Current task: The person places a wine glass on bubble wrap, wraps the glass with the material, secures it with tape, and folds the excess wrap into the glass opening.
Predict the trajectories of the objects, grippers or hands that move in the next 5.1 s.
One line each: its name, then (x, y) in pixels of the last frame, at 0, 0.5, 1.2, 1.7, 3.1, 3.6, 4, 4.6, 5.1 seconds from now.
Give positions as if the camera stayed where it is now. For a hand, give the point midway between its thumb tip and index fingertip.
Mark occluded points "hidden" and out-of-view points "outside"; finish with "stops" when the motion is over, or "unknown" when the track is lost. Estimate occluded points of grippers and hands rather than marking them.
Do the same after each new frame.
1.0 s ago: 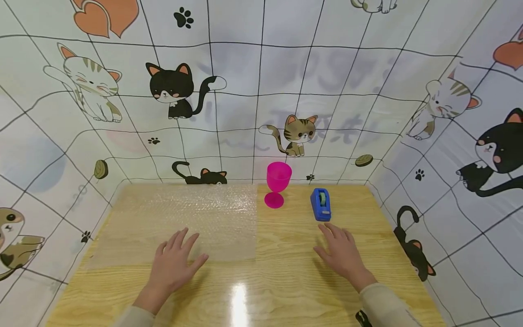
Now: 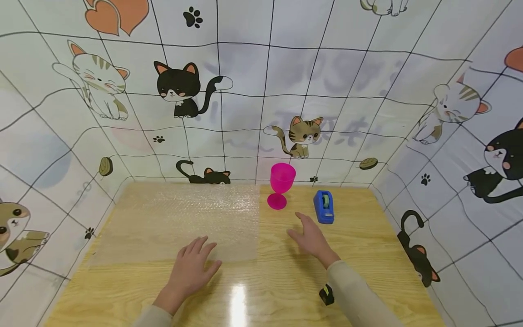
pink wine glass: (281, 183) (281, 183) (281, 184) (281, 183) (283, 191) (286, 198) (289, 200) (295, 202) (300, 200)
clear bubble wrap sheet: (186, 221) (186, 221) (186, 221) (186, 221) (186, 221) (186, 219) (188, 223) (192, 222) (199, 223)
left hand: (220, 254) (221, 253) (220, 251) (216, 250) (192, 243) (187, 240) (187, 241) (189, 244) (195, 247)
right hand: (296, 222) (297, 201) (286, 184) (285, 179) (286, 186) (289, 190) (293, 192) (298, 192) (304, 189)

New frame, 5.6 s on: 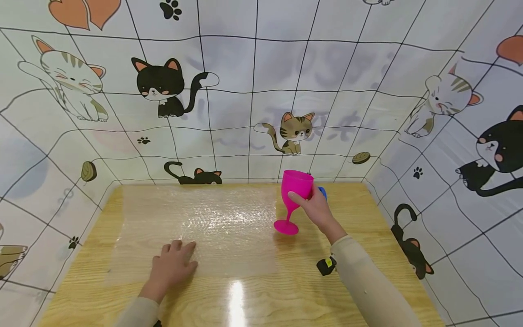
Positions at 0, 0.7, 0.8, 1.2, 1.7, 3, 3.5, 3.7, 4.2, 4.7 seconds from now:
pink wine glass: (294, 199) (290, 205) (287, 207) (279, 215) (269, 223) (257, 232) (249, 238) (246, 240) (233, 244) (219, 244)
clear bubble wrap sheet: (199, 229) (210, 233) (212, 233) (221, 236) (227, 236) (240, 239) stops
left hand: (198, 253) (207, 255) (209, 256) (216, 258) (223, 262) (195, 251) (180, 257) stops
right hand: (299, 188) (293, 192) (291, 194) (282, 201) (272, 208) (258, 217) (250, 222) (248, 224) (234, 229) (221, 230)

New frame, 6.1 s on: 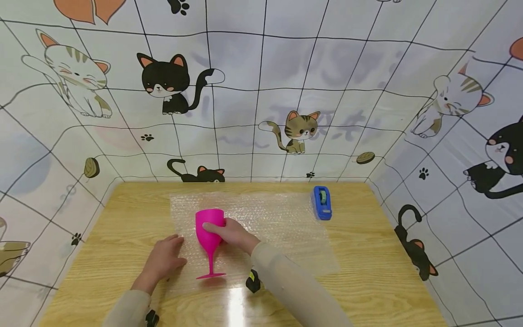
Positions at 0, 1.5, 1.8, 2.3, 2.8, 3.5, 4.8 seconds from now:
pink wine glass: (210, 240) (195, 248) (194, 249) (195, 248) stops
left hand: (187, 250) (179, 242) (178, 240) (175, 237) (174, 237) (183, 237) (187, 236)
right hand: (212, 228) (197, 236) (197, 238) (199, 237) (199, 237) (202, 236) (207, 232)

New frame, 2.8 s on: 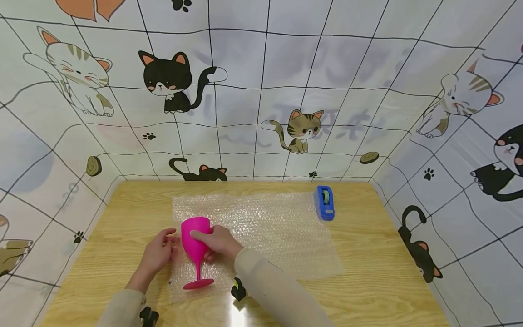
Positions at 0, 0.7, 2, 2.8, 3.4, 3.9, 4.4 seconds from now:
pink wine glass: (197, 248) (198, 249) (201, 248) (203, 247) (205, 247) stops
left hand: (176, 237) (184, 237) (189, 235) (189, 231) (194, 230) stops
right hand: (201, 237) (204, 236) (209, 232) (214, 228) (215, 227) stops

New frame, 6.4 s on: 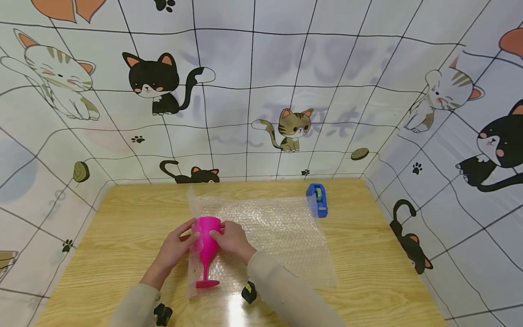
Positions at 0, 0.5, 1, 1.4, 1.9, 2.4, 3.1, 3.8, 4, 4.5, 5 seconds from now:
left hand: (201, 226) (203, 227) (205, 227) (207, 228) (209, 229) (210, 228) (208, 229) (215, 230) (216, 230) stops

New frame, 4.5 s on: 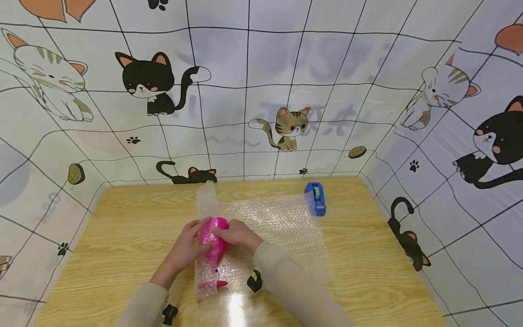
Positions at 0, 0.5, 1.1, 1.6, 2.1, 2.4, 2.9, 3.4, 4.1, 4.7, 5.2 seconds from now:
right hand: (220, 234) (222, 232) (223, 233) (223, 233) (223, 235) (224, 235) (228, 235) (230, 236) (233, 233) stops

